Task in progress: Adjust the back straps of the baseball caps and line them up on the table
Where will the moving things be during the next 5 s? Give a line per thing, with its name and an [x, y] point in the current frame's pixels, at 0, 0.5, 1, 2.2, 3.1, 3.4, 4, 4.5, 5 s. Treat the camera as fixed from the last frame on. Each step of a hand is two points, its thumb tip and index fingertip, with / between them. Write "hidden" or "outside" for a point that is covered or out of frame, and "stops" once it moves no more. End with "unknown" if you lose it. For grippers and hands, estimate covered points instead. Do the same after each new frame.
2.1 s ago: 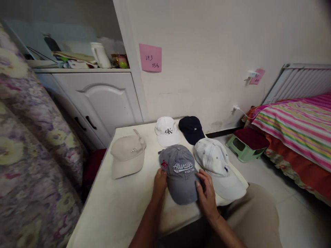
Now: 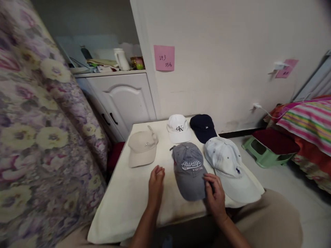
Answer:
beige baseball cap: [143, 147] [143, 147] [141, 150] [148, 225] [142, 225] outside outside [154, 241] outside
left hand: [161, 171]/[159, 166] [138, 167]/[138, 163] [138, 166]/[136, 158] [124, 220]/[126, 217] [110, 214]/[123, 200] [119, 233]/[127, 227] [131, 202]/[136, 203] [133, 206]/[138, 211] [152, 216]/[157, 224]
right hand: [208, 183]/[204, 180] [199, 199]/[195, 196] [173, 216]/[170, 219] [171, 205]/[165, 198] [181, 186]/[175, 178] [195, 215]/[180, 203] [186, 197]/[187, 192] [181, 189]/[184, 189] [167, 205]/[176, 196]

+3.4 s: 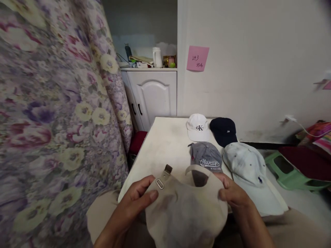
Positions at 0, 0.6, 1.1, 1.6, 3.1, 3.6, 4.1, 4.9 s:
beige baseball cap: [186, 212] [189, 208] [188, 204] [198, 217] [190, 215] [186, 218] stops
left hand: [159, 192]/[162, 191] [169, 172]/[171, 175] [169, 176]/[171, 182] [184, 188]/[185, 196] [170, 192]/[173, 192] [171, 194]/[173, 198] [173, 193]/[174, 196] [176, 193]/[176, 198]
right hand: [220, 198]/[204, 187] [216, 180]/[215, 178] [211, 174]/[211, 175] [198, 182]/[203, 179] [221, 155]/[213, 154] [184, 186]/[185, 193] [182, 188]/[183, 191] [182, 191]/[185, 194]

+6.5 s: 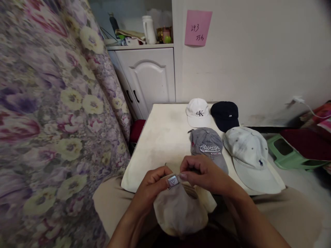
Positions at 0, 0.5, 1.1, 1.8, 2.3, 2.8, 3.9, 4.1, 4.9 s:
right hand: [181, 177]/[184, 179] [181, 180]/[184, 180] [180, 180]/[183, 180] [184, 178]/[184, 176] [183, 177]/[185, 171] [181, 177]/[184, 172] [186, 177]/[189, 180] [185, 178]/[187, 181] [191, 176]/[191, 182]

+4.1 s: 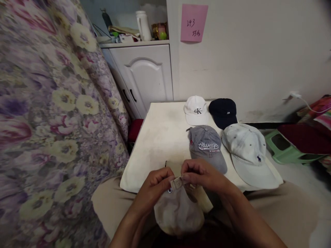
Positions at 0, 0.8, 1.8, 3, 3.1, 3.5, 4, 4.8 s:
right hand: [183, 177]/[184, 181] [188, 175]/[188, 182] [186, 177]/[184, 178] [180, 190]/[182, 180] [179, 189]/[182, 180] [188, 179]/[186, 180] [189, 183]/[190, 184] [185, 184]/[187, 185]

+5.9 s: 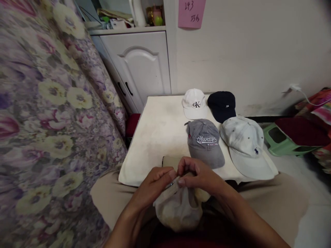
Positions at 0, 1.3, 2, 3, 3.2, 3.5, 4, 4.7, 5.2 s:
beige baseball cap: [179, 202] [185, 204] [183, 198] [194, 197] [194, 197] [195, 197] [198, 206] [197, 212] [196, 212]
left hand: [177, 171]/[166, 186] [184, 186]/[176, 194] [167, 187]/[162, 191] [182, 194]/[185, 179] [182, 192]/[186, 174] [180, 193]/[187, 171] [192, 198]/[196, 171] [191, 198]/[190, 209] [193, 197]/[193, 204]
right hand: [177, 184]/[180, 175] [193, 177]/[189, 171] [199, 160]/[195, 161] [204, 161]/[202, 164] [204, 160]/[202, 164] [205, 158]/[203, 162] [205, 177]/[199, 178] [199, 197]/[199, 193] [200, 209]/[196, 201]

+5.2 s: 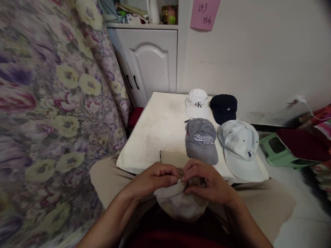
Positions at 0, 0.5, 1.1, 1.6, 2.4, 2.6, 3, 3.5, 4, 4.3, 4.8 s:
left hand: [180, 181]/[179, 188] [175, 180]/[177, 187] [176, 177]/[178, 182] [176, 176]/[176, 182] [174, 191]/[175, 183] [172, 191]/[171, 188] [172, 183]/[171, 189] [178, 187]/[176, 190] [177, 185]/[182, 176] [178, 184]/[179, 176] [177, 185]/[182, 177]
right hand: [185, 193]/[182, 185] [186, 186]/[183, 179] [182, 184]/[178, 178] [184, 181]/[183, 180] [182, 185]/[185, 184] [182, 186]/[185, 184] [181, 178]/[183, 181] [178, 183]/[181, 182] [179, 174]/[183, 172] [183, 170]/[185, 168] [183, 169]/[186, 167]

